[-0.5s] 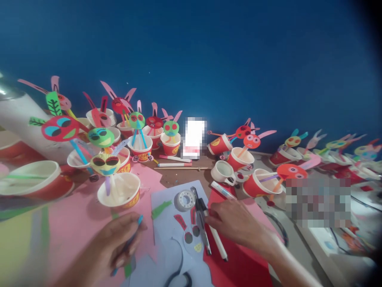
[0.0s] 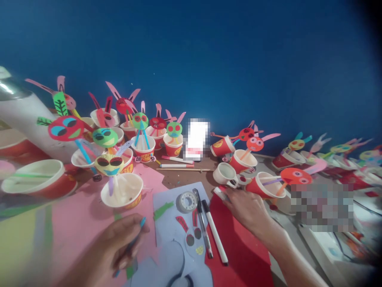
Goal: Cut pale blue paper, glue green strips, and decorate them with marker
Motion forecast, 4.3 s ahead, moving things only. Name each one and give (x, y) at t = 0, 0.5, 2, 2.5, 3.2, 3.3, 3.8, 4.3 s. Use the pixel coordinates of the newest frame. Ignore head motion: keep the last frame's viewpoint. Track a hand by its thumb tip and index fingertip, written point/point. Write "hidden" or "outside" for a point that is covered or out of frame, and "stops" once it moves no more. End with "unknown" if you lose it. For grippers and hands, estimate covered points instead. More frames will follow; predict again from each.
blue straw: (131, 246) (131, 244) (129, 241) (130, 245) outside (152, 279) (133, 259) (131, 253)
white glue stick: (221, 195) (212, 213) stops
left hand: (140, 222)/(144, 231) (140, 218)/(145, 231) (138, 219)/(143, 230) (140, 223)/(144, 235) outside (145, 282)/outside (147, 236)/(148, 252) (144, 227)/(146, 240)
right hand: (225, 198)/(227, 201) (232, 180)/(232, 180) (225, 186)/(226, 183) (206, 220)/(215, 226) (210, 226)/(218, 237) (212, 224)/(219, 235) (209, 220)/(218, 230) (208, 218)/(214, 225)

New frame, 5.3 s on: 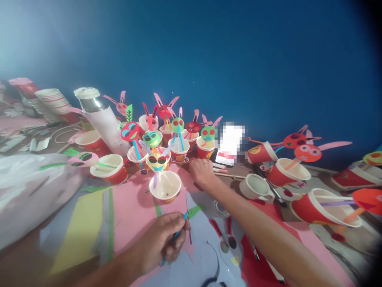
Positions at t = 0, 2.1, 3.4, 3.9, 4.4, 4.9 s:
blue straw: (175, 238) (129, 286) (172, 259) (176, 257) (181, 232) (179, 231)
small green paper strip: (194, 211) (194, 211) (197, 213) (195, 238) (201, 228) (198, 229)
left hand: (186, 216)/(187, 230) (155, 283)/outside (198, 237)/(199, 241) (195, 217)/(193, 238) (196, 232)/(193, 243) (191, 232)/(193, 229)

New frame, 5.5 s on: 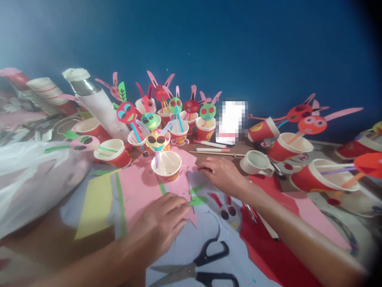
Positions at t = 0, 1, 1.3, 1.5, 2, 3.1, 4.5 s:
left hand: (185, 216)/(193, 210) (185, 164)/(199, 151) (183, 169)/(200, 155) (182, 166)/(198, 154) (199, 186)/(208, 186) (200, 211)/(204, 200) (201, 210)/(202, 198)
right hand: (201, 169)/(196, 171) (196, 166)/(193, 168) (202, 163)/(199, 166) (199, 166)/(198, 170) (201, 168)/(200, 172) (208, 176)/(205, 179) (241, 175)/(236, 174)

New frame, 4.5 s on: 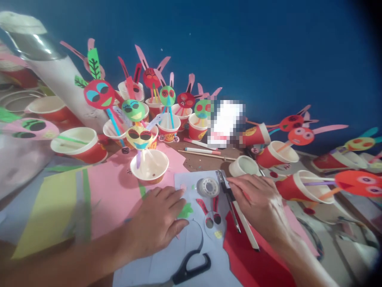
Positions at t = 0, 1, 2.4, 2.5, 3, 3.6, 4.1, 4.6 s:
white marker with black cap: (244, 221) (244, 221) (244, 221) (248, 224) (244, 225) (213, 231) (224, 227) (277, 239)
left hand: (186, 220)/(188, 206) (185, 218)/(188, 206) (186, 218)/(187, 205) (185, 218)/(187, 205) (183, 214)/(187, 205) (190, 232)/(189, 229) (186, 232)/(187, 233) (184, 221)/(189, 216)
right hand: (233, 184)/(227, 182) (227, 192)/(234, 198) (239, 198)/(247, 203) (239, 200)/(246, 206) (238, 202)/(236, 202) (220, 235)/(210, 218) (212, 235)/(204, 226) (259, 232)/(238, 212)

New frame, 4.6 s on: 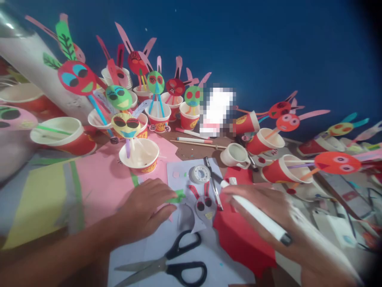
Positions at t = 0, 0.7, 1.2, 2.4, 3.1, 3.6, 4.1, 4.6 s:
white marker with black cap: (253, 211) (223, 209) stops
white glue stick: (233, 183) (236, 193) (193, 198) (178, 197) (214, 201) (216, 167) (188, 168) (179, 170)
left hand: (172, 205)/(177, 200) (170, 201)/(176, 200) (173, 199)/(178, 201) (172, 215)/(178, 217) (169, 220)/(166, 228) (155, 200)/(165, 195) (176, 213)/(176, 187) (176, 205)/(173, 184)
right hand: (241, 208)/(222, 192) (235, 185)/(237, 179) (202, 190)/(202, 181) (184, 192)/(187, 184) (206, 206)/(202, 200) (212, 169)/(213, 165) (188, 170)/(187, 165) (175, 174)/(176, 172)

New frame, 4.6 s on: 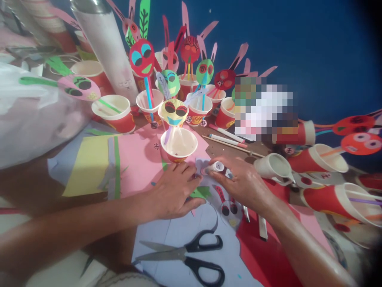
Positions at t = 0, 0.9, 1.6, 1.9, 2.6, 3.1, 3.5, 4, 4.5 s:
white glue stick: (215, 167) (212, 164) (226, 164) (226, 179) (211, 193) (210, 192) (211, 195) (213, 198) (213, 198)
left hand: (205, 201)/(202, 179) (205, 197)/(202, 176) (205, 195)/(201, 180) (207, 195)/(201, 185) (203, 198)/(200, 192) (204, 195)/(200, 190) (206, 198)/(201, 194) stops
right hand: (210, 171)/(209, 168) (208, 167)/(207, 166) (225, 163)/(224, 161) (228, 180)/(229, 176) (227, 202)/(226, 192) (223, 202)/(221, 195) (227, 194)/(225, 213) (229, 194)/(228, 216) (229, 194)/(231, 218)

